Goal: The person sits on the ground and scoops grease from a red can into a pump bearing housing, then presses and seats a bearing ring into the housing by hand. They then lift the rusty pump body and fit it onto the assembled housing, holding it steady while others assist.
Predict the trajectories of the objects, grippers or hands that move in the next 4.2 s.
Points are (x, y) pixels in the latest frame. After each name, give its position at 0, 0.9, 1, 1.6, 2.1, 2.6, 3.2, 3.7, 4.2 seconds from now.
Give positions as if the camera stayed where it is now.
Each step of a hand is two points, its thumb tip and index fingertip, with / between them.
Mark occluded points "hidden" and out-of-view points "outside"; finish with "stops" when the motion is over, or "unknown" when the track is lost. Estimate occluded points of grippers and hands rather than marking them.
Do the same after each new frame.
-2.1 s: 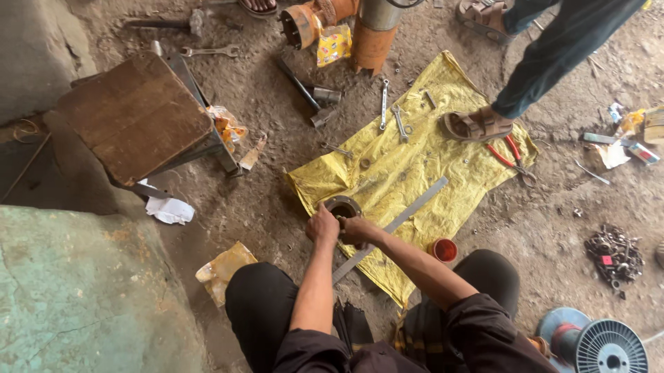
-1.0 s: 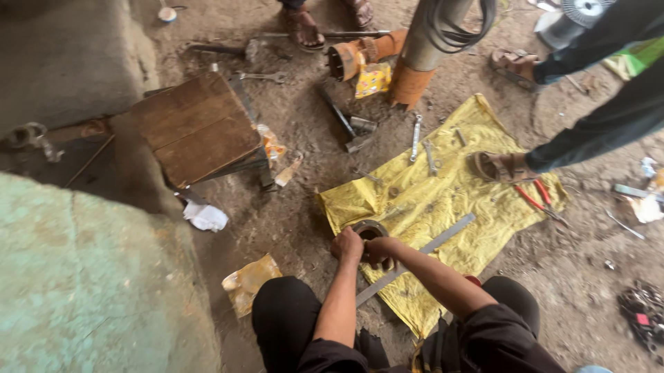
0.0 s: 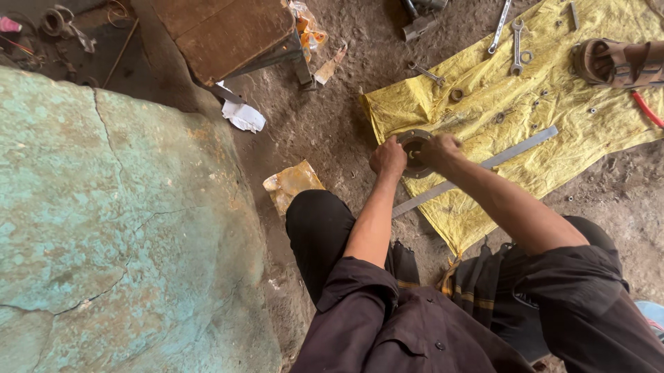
round metal bearing housing: (416, 151) (417, 149) (418, 145) (410, 168) (416, 166) (416, 166) (415, 169) (424, 179) (427, 173)
left hand: (400, 143)/(395, 136) (413, 157)/(400, 166) (413, 154)/(400, 159) (400, 153)/(395, 149) (406, 151)/(400, 155) (407, 151)/(401, 158) (401, 160)/(395, 163) (408, 169)/(404, 172) (405, 169)/(402, 176)
right hand: (429, 172)/(424, 159) (411, 174)/(409, 157) (407, 169)/(409, 151) (390, 188)/(398, 175) (402, 201)/(400, 187) (421, 197)/(414, 186) (423, 197)/(409, 174) (408, 220)/(415, 185) (414, 201)/(412, 188)

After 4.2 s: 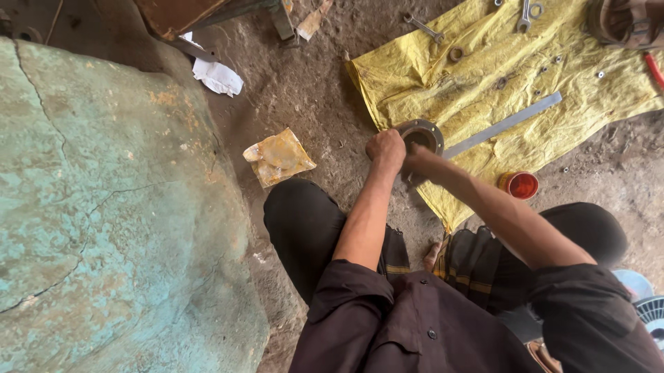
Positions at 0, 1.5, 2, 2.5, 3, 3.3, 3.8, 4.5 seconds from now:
round metal bearing housing: (419, 142) (410, 144) (416, 125) (411, 122) (411, 122) (421, 122) (425, 128) (429, 122)
left hand: (396, 138)/(393, 145) (379, 123)/(368, 142) (398, 108)/(382, 118) (395, 152)/(392, 144) (386, 91)/(396, 102) (392, 106)/(395, 111) (394, 134)/(388, 138) (391, 115)/(381, 112)
right hand: (404, 171)/(403, 158) (446, 111)/(433, 121) (465, 96)/(443, 102) (464, 101)/(455, 110) (469, 58)/(451, 65) (495, 117)/(464, 98) (496, 107)/(476, 104) (432, 135)/(450, 104)

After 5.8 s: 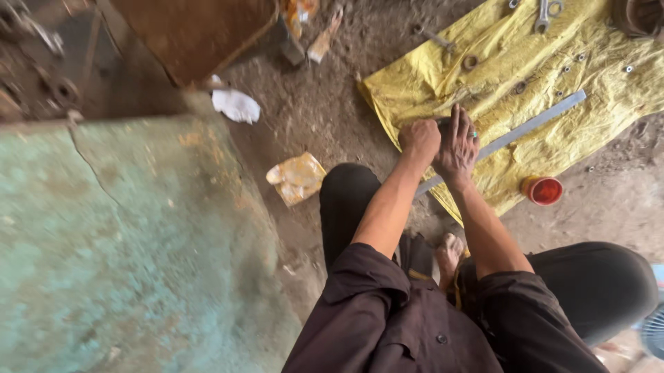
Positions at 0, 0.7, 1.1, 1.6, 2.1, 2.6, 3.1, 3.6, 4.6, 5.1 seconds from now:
red grease can with yellow label: (543, 190) (543, 190) (543, 190) (543, 190) (534, 155) (457, 124) (445, 119) (437, 127) (433, 147) (458, 126)
left hand: (432, 125)/(431, 131) (415, 126)/(412, 129) (426, 140)/(420, 133) (435, 136)/(416, 137) (478, 131)/(465, 140) (428, 94)/(459, 103) (422, 92)/(435, 98) (422, 95)/(424, 115) (420, 108)/(429, 130) (451, 92)/(452, 112)
right hand: (426, 136)/(461, 105) (421, 129)/(447, 102) (454, 176)/(447, 154) (616, 175)/(623, 154) (516, 173)/(579, 142) (511, 160)/(546, 86) (488, 175)/(484, 130) (447, 169)/(431, 132) (543, 189)/(479, 158) (496, 221)/(452, 163)

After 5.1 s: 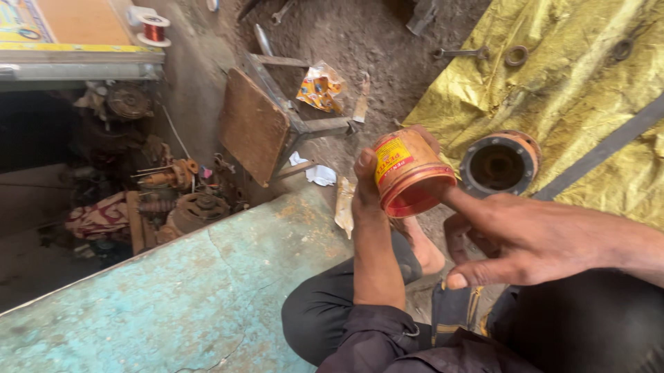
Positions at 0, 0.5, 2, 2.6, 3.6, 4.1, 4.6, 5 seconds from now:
round metal bearing housing: (499, 165) (499, 165) (499, 165) (512, 163) (523, 161) (524, 160) (545, 155) (555, 154)
red grease can with yellow label: (412, 173) (397, 171) outside outside stops
left hand: (360, 156)/(427, 151) (342, 147)/(415, 159) (589, 117)/(585, 127) (456, 135)/(481, 147) (478, 112)/(501, 126) (481, 113)/(503, 136) (467, 117)/(491, 137) (469, 116)/(496, 135)
right hand: (450, 285)/(431, 210) (431, 279)/(386, 201) outside (604, 155)/(595, 148) (522, 182)/(519, 173) (527, 194)/(544, 163) (568, 158)/outside (603, 154)/outside

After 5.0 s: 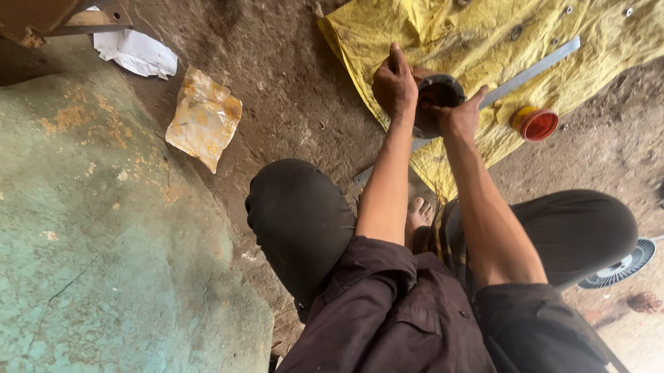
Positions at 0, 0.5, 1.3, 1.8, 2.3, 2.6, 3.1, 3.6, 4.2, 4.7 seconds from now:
round metal bearing housing: (437, 103) (437, 104) (438, 100) (436, 97) (441, 98) (436, 100) (430, 97) (421, 89) (418, 107) (426, 108)
left hand: (393, 40)/(406, 71) (395, 42)/(407, 73) (394, 39)/(408, 70) (395, 38)/(409, 69) (397, 37)/(411, 67) (397, 34)/(411, 67) (391, 66)/(396, 76) (420, 93)/(394, 96) (420, 88)/(418, 81) (389, 60)/(395, 55)
right hand: (438, 108)/(486, 86) (525, 146)/(471, 131) (444, 123)/(440, 106) (425, 95)/(426, 104) (437, 127)/(442, 125) (455, 115)/(468, 107) (448, 78)/(445, 83) (451, 63)/(442, 72) (430, 91)/(424, 92) (431, 133)/(423, 125)

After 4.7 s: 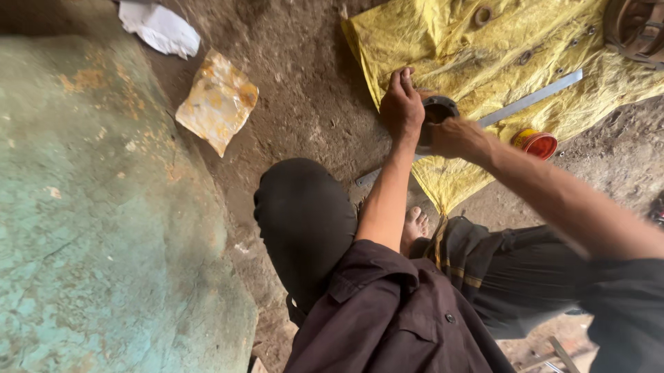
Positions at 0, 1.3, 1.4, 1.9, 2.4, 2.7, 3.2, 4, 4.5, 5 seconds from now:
round metal bearing housing: (435, 119) (432, 121) (430, 120) (434, 108) (427, 107) (426, 106) (429, 106) (428, 116) (437, 118) (435, 123)
left hand: (405, 69)/(410, 66) (416, 63)/(419, 66) (418, 62)/(416, 65) (415, 53)/(420, 54) (412, 51)/(419, 53) (413, 48)/(418, 51) (414, 49)/(419, 52) (414, 53)/(413, 63) (411, 65)/(421, 62) (412, 63)/(423, 62)
right hand: (435, 146)/(427, 138) (428, 138)/(443, 134) (421, 133)/(436, 129) (416, 92)/(428, 101) (417, 123)/(427, 126) (421, 123)/(429, 121) (411, 115)/(411, 122) (411, 132)/(424, 130) (421, 124)/(420, 130) (459, 146)/(435, 125)

